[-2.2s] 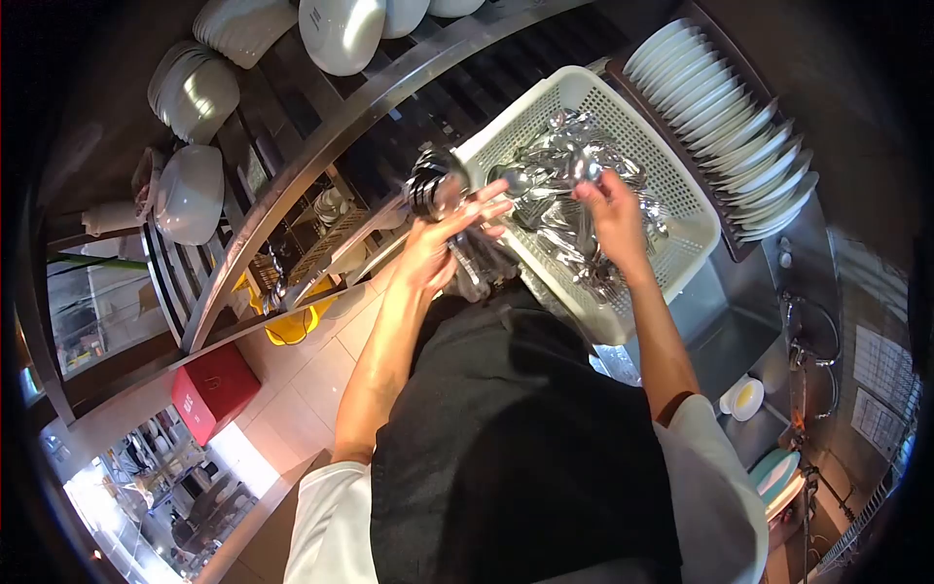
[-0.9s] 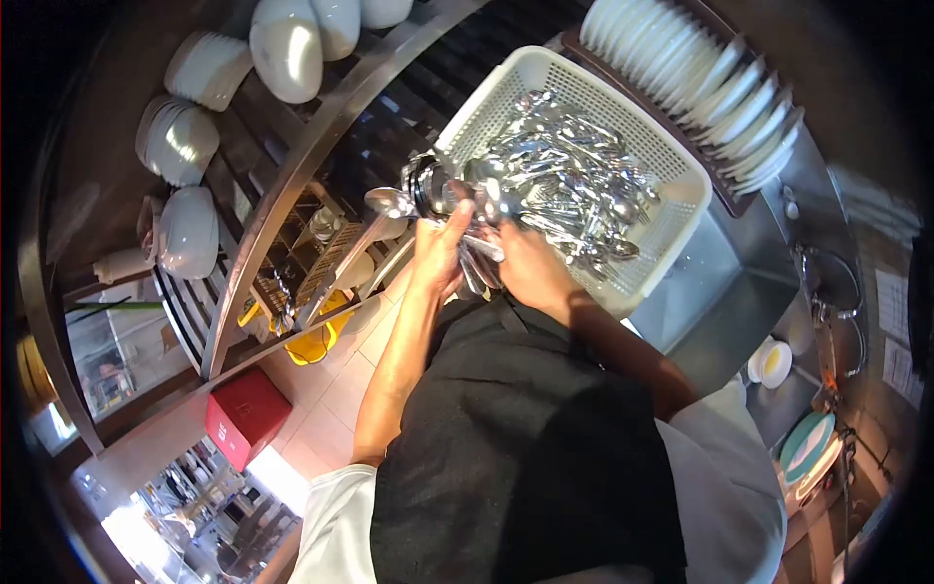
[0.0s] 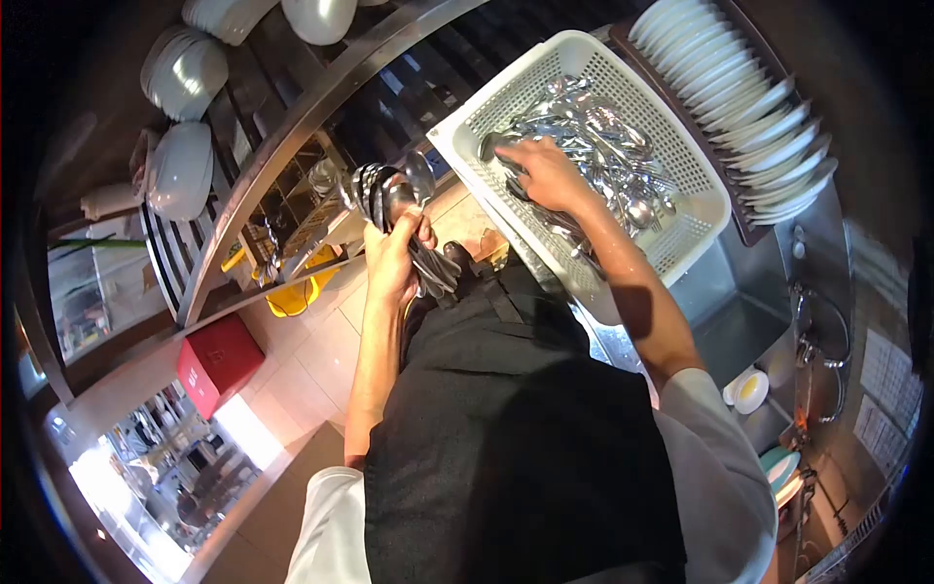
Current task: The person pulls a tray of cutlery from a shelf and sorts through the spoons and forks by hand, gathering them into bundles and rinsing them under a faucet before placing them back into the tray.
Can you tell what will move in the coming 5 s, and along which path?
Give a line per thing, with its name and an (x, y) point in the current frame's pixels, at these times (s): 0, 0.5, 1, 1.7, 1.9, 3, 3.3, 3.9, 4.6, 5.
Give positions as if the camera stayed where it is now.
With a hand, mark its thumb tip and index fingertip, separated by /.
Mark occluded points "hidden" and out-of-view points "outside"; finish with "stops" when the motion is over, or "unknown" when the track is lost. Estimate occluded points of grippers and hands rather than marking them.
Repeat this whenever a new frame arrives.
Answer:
bundle of large steel spoons: (400, 219) (385, 227) (421, 209) (476, 185) (409, 211) (380, 215) (361, 221) (281, 244) (296, 205) (305, 186)
left hand: (416, 212)/(415, 211) (411, 221)/(397, 211) (452, 206)/(437, 199) (499, 178)/(497, 180) (398, 181)/(425, 194) (407, 205)/(405, 215) (381, 219)/(397, 193) (265, 224)/(269, 224) (293, 175)/(283, 182) (321, 201)/(287, 188)
right hand: (514, 170)/(500, 142) (583, 138)/(585, 127) (534, 182)/(526, 165) (570, 138)/(565, 128) (540, 142)/(545, 131) (518, 169)/(504, 164) (390, 155)/(390, 151) (445, 270)/(444, 265) (492, 332)/(494, 324) (558, 271)/(559, 259)

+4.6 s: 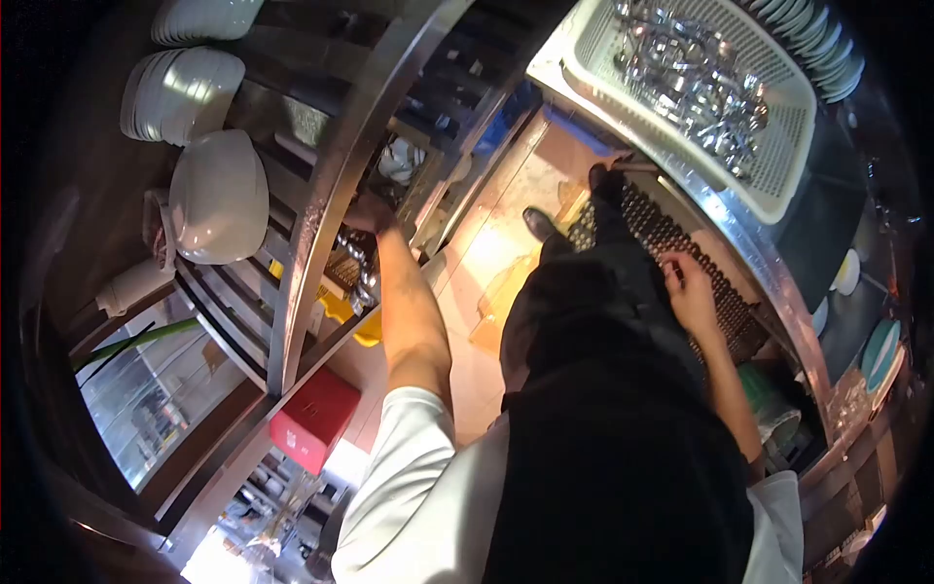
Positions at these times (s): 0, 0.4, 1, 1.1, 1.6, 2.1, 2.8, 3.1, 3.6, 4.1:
bundle of large steel spoons: (381, 199) (380, 177) (390, 166) (390, 166) (390, 166) (390, 166) (390, 166) (390, 166) (390, 166) hidden
bundle of serving spoons and forks: hidden hidden hidden (667, 48) (674, 58) (680, 71) (625, 30) (636, 39) (883, 217) (748, 185)
left hand: (355, 175)/(341, 190) (406, 189)/(355, 190) (656, 66)/(663, 28) (669, 65)/(668, 23) (665, 69)/(682, 37) (692, 59)/(685, 57) (638, 18)/(633, 7) (636, 21)/(639, 14) (894, 214)/(894, 204) (764, 181)/(757, 186)
right hand: (672, 267)/(668, 257) (739, 175)/(736, 162) (660, 53)/(660, 49) (674, 53)/(668, 61) (725, 68)/(731, 63) (715, 59)/(718, 51) (704, 133)/(706, 123) (701, 137)/(694, 129) (843, 195)/(842, 191) (768, 196)/(764, 196)

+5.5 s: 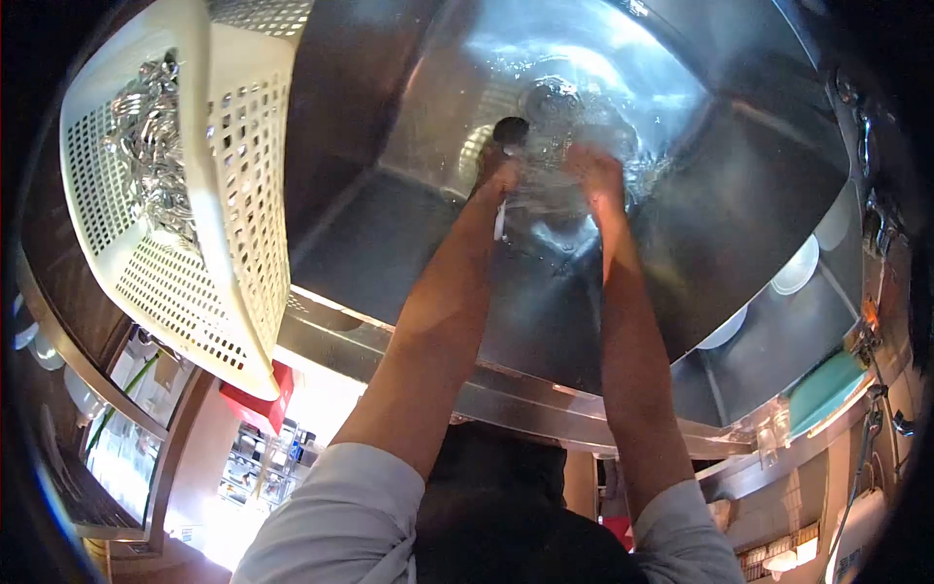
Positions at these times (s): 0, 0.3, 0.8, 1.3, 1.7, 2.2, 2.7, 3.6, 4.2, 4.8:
bundle of serving spoons and forks: (506, 153) (479, 128) (485, 130) (501, 134) (66, 379) (57, 336) (89, 293) (74, 305) (69, 294) (61, 261)
left hand: (527, 156)/(514, 154) (505, 151)/(496, 140) (512, 148)/(501, 142) (532, 167)/(547, 153) unknown
right hand: (589, 155)/(587, 152) (650, 163)/(652, 156) (620, 157)/(613, 148) outside/(433, 454) (166, 218)/(180, 186) unknown

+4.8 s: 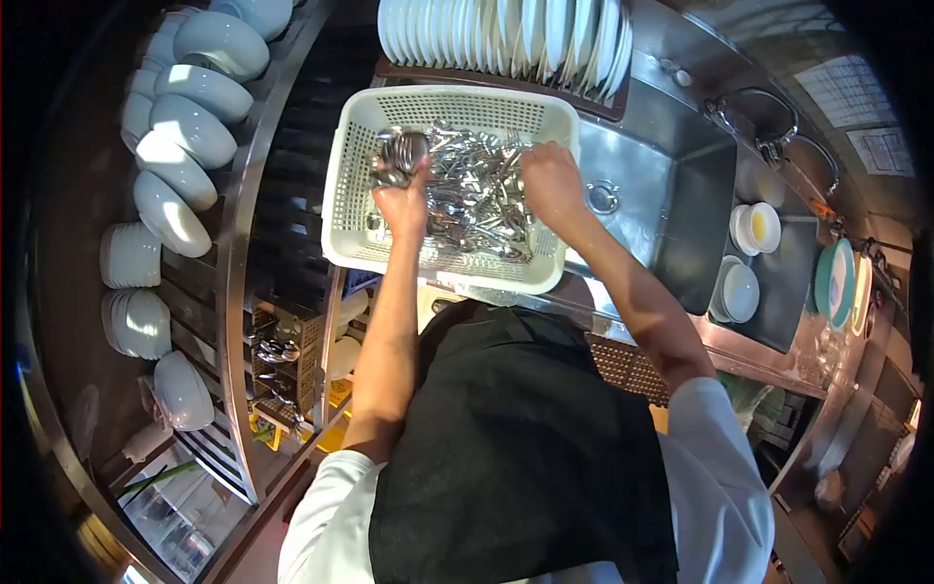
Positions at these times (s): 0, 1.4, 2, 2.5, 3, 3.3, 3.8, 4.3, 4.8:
bundle of serving spoons and forks: (404, 164) (331, 406) hidden hidden hidden hidden hidden hidden hidden
bundle of slim steel spoons: hidden hidden hidden hidden hidden hidden hidden (507, 167) (465, 209)
left hand: (431, 160)/(412, 156) (321, 395)/(328, 396) (258, 427)/(255, 415) (279, 403)/(281, 400) (281, 381)/(279, 373) (445, 238)/(447, 217) (467, 197)/(468, 194) (510, 174)/(519, 162) (475, 213)/(464, 212)
right hand: (536, 173)/(531, 165) (515, 220)/(513, 220) (522, 247)/(511, 235) (523, 245)/(518, 232) (491, 237)/(498, 230) (526, 236)/(525, 230) (518, 163)/(519, 159) (516, 156)/(515, 146) (517, 255)/(527, 244)

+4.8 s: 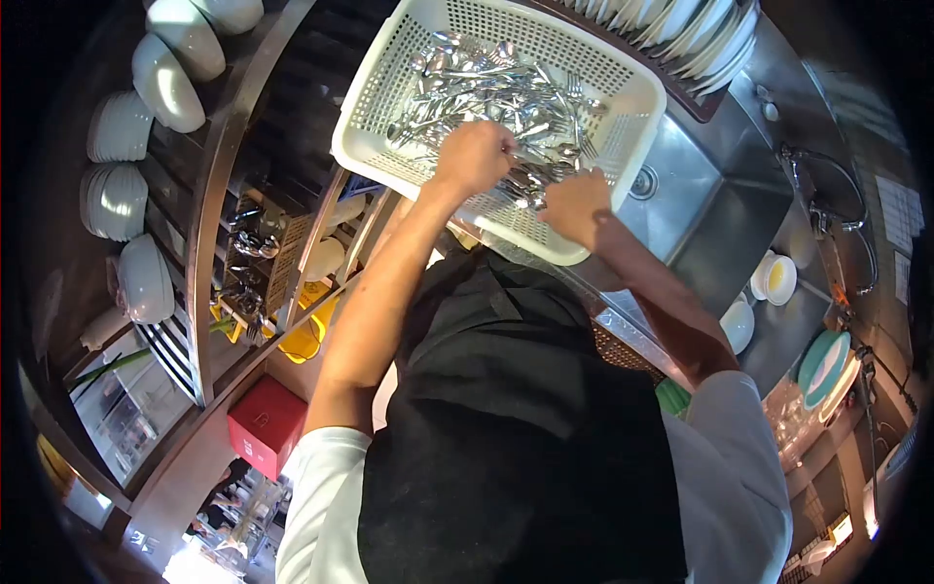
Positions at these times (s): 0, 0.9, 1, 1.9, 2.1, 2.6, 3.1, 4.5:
bundle of slim steel spoons: (509, 146) (336, 146) (317, 169) (404, 63) (421, 46) (390, 76) hidden (401, 67)
left hand: (520, 154)/(507, 149) (312, 117)/(336, 120) (289, 144)/(300, 127) (446, 72)/(448, 59) (416, 53)/(416, 30) (399, 50)/(404, 56) (439, 87)/(428, 89) (425, 27)/(430, 31)
right hand: (549, 215)/(563, 206) (538, 127)/(543, 137) (521, 76)/(518, 80) (588, 78)/(579, 72) (582, 60)/(559, 48) (417, 22)/(423, 22) (451, 16)/(446, 13) (513, 15)/(510, 16)

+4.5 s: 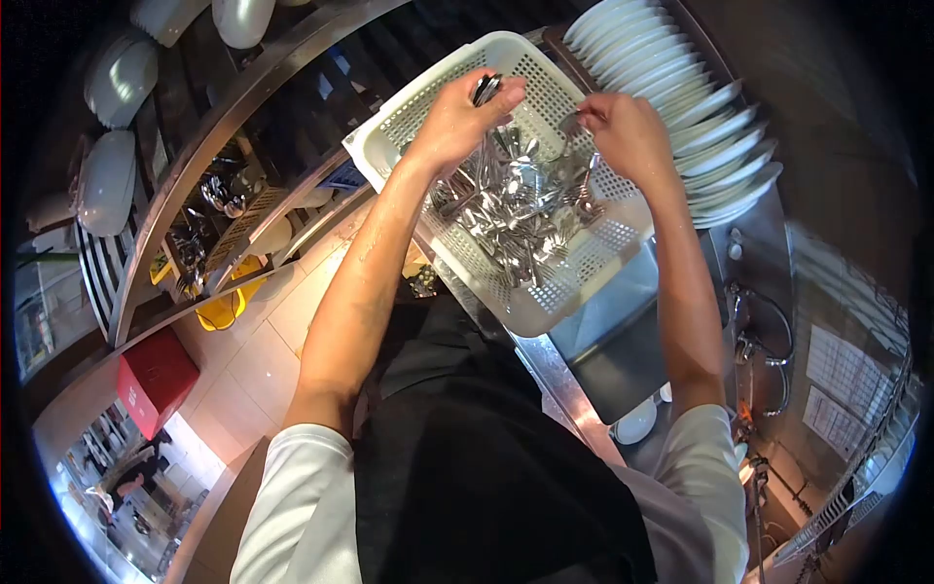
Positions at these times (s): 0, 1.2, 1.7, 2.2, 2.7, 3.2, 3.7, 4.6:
bundle of slim steel spoons: (479, 109) (331, 259) (410, 160) (315, 303) (265, 264) (182, 260) hidden hidden
left hand: (526, 90)/(518, 90) (306, 212)/(304, 201) (436, 125)/(428, 115) (268, 251)/(288, 247) (227, 251)/(232, 250) (161, 267)/(166, 260) (223, 182)/(196, 189) (480, 156)/(487, 161)
right hand: (590, 114)/(584, 112) (440, 120)/(449, 115) (412, 122)/(416, 117) (541, 200)/(556, 193) (577, 247)/(586, 227) (547, 273)/(551, 256) (537, 271)/(541, 261) (553, 145)/(549, 141)

